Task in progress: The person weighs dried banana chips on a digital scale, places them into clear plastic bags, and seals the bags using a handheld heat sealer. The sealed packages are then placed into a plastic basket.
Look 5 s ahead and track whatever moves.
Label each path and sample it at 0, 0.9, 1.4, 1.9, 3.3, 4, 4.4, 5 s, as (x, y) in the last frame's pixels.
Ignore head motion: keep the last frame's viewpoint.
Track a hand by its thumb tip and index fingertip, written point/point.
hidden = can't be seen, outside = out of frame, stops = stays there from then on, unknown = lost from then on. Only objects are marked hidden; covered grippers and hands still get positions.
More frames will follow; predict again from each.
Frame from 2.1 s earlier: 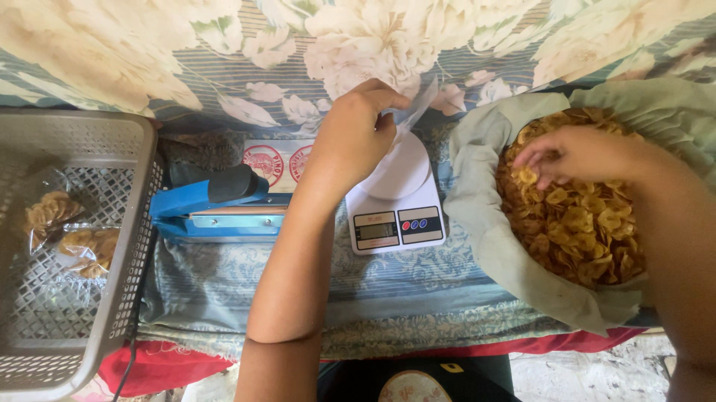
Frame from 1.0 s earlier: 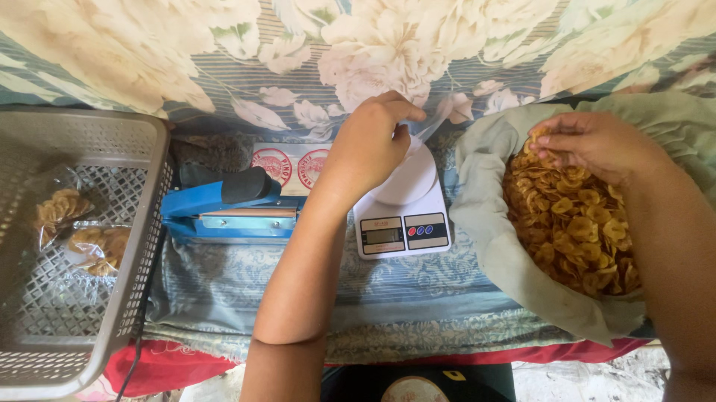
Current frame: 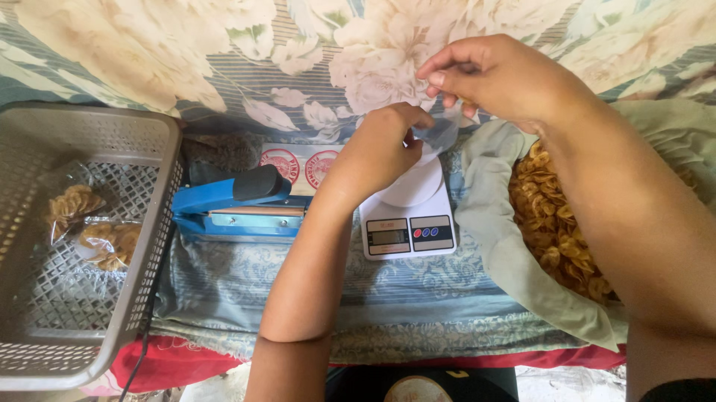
clear plastic bag: (436, 134) (425, 134) (433, 138) (437, 144) (447, 154) (440, 145) (444, 149) (437, 136)
left hand: (415, 146)/(428, 126) (413, 137)/(419, 112) (419, 143)/(427, 121) (419, 148)/(435, 126) (429, 156)/(446, 136) (424, 149)/(437, 129) (428, 155)/(443, 134) (421, 149)/(433, 124)
right hand: (437, 83)/(424, 79) (529, 146)/(522, 143) (531, 176)/(523, 171) (463, 117)/(449, 108) (471, 143)/(455, 128) (542, 212)/(537, 204) (484, 139)/(471, 121) (546, 226)/(551, 223)

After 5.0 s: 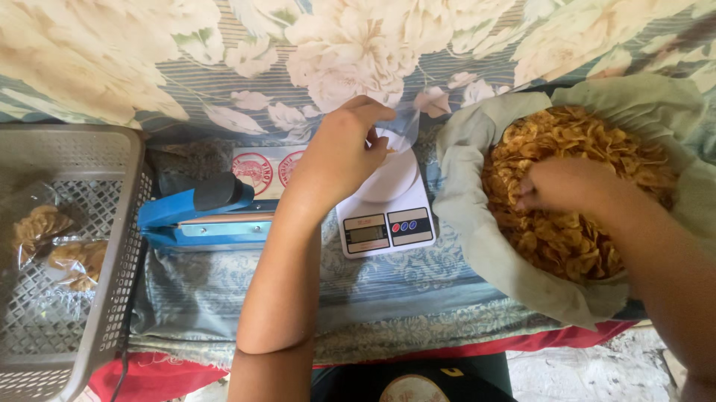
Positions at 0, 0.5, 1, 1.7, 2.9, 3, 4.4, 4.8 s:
clear plastic bag: (399, 130) (403, 137) (400, 131) (404, 133) (397, 134) (400, 135) (378, 131) (390, 128)
left hand: (385, 145)/(394, 118) (390, 150)/(399, 124) (385, 147)/(394, 118) (387, 146)/(398, 121) (378, 138)/(391, 114) (379, 142)/(393, 117) (353, 123)/(372, 100) (367, 127)/(386, 104)
right hand: (522, 209)/(527, 205) (505, 152)/(500, 151) (478, 121)/(464, 106) (557, 172)/(553, 170) (535, 183)/(531, 178) (533, 174)/(527, 169) (516, 219)/(509, 202) (522, 155)/(516, 152)

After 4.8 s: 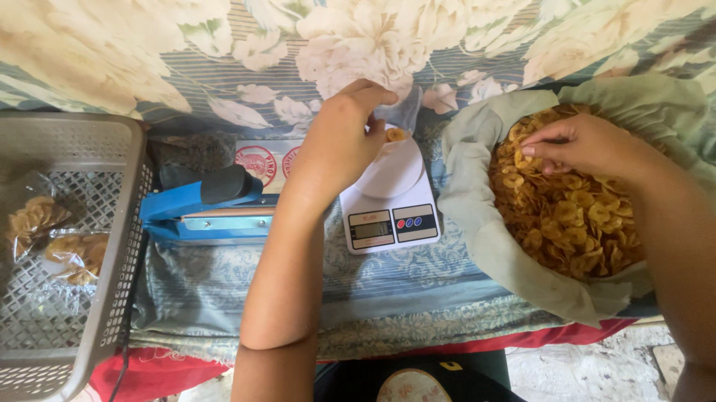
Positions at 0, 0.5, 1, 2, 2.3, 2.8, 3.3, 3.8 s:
clear plastic bag: (398, 123) (413, 130) (403, 124) (408, 125) (404, 123) (411, 128) (399, 124) (402, 126)
banana chip: (524, 157) (465, 113) hidden hidden hidden hidden hidden hidden
left hand: (375, 121)/(395, 98) (394, 134)/(410, 109) (379, 125)/(398, 101) (386, 127)/(406, 104) (381, 125)/(399, 99) (390, 132)/(406, 109) (377, 125)/(395, 98) (379, 127)/(397, 103)
right hand: (528, 153)/(521, 151) (489, 120)/(478, 109) (501, 148)/(497, 142) (473, 121)/(457, 106) (513, 193)/(509, 180) (489, 116)/(475, 99) (545, 188)/(541, 173) (567, 184)/(559, 170)

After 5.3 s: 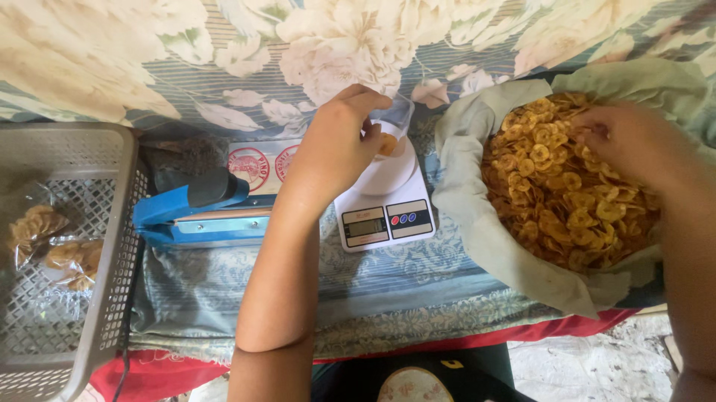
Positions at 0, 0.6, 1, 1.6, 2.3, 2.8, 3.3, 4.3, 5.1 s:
clear plastic bag: (392, 128) (400, 129) (408, 137) (397, 131) (399, 132) (398, 115) (371, 137) (404, 122) (420, 130)
banana chip: hidden (530, 151) (411, 131) hidden hidden hidden hidden hidden hidden
left hand: (375, 134)/(390, 105) (384, 143)/(397, 113) (394, 140)/(408, 123) (379, 133)/(396, 106) (379, 131)/(398, 109) (378, 86)/(397, 73) (376, 71)/(389, 63) (382, 105)/(399, 93) (401, 120)/(417, 104)
right hand: (576, 144)/(578, 131) (527, 147)/(521, 137) (426, 133)/(410, 121) (536, 159)/(541, 145) (454, 114)/(448, 98) (528, 158)/(527, 145) (548, 132)/(536, 122) (541, 139)/(533, 132) (465, 112)/(463, 97)

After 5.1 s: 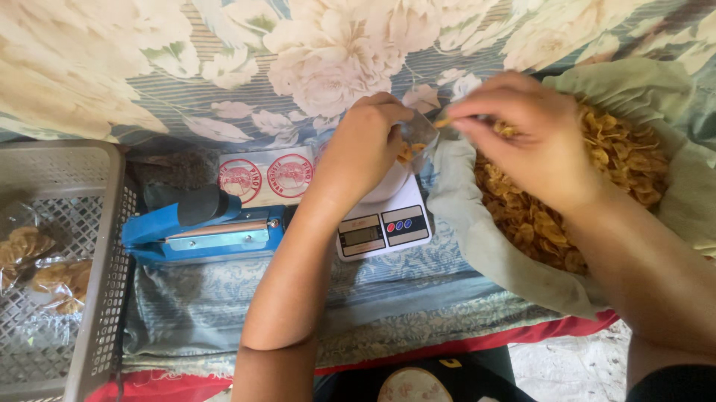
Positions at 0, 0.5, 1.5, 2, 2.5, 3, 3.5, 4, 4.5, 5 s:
clear plastic bag: (413, 141) (405, 136) (402, 140) (403, 137) (402, 142) (395, 135) (400, 141) (395, 138) (397, 143) (394, 138)
left hand: (394, 132)/(409, 116) (382, 121)/(399, 109) (376, 125)/(395, 111) (378, 120)/(397, 107) (380, 128)/(398, 114) (369, 121)/(388, 106) (379, 136)/(391, 115) (371, 123)/(387, 111) (374, 126)/(391, 113) (366, 124)/(383, 112)
right hand: (455, 123)/(453, 109) (509, 152)/(512, 142) (478, 110)/(466, 92) (548, 148)/(544, 135) (473, 122)/(466, 106) (530, 153)/(530, 150) (479, 123)/(472, 108) (521, 124)/(529, 115) (497, 126)/(491, 111) (505, 123)/(500, 113)

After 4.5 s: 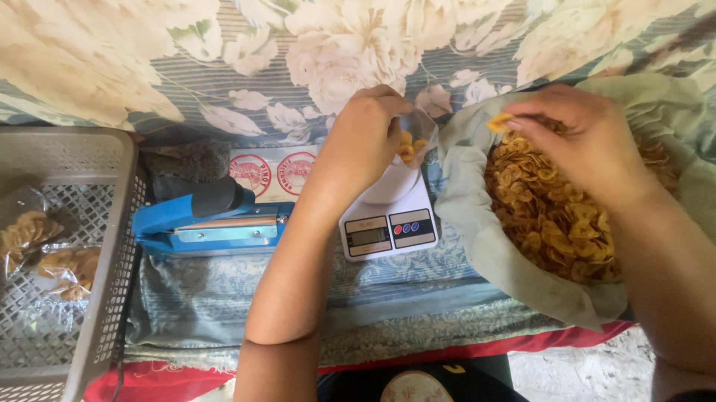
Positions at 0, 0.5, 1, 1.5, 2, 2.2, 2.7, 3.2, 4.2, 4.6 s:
clear plastic bag: (414, 140) (411, 134) (412, 136) (413, 137) (405, 127) (411, 136) (419, 144) stops
left hand: (392, 121)/(409, 109) (384, 119)/(402, 108) (387, 122)/(404, 109) (388, 122)/(406, 111) (382, 116)/(399, 99) (391, 121)/(410, 108) stops
right hand: (515, 126)/(509, 112) (521, 125)/(517, 115) (523, 151)/(511, 138) (477, 105)/(468, 90) (570, 156)/(567, 148) (552, 127)/(545, 114) (457, 132)/(444, 118) (553, 172)/(550, 166) (515, 204)/(502, 182) (528, 169)/(509, 159)

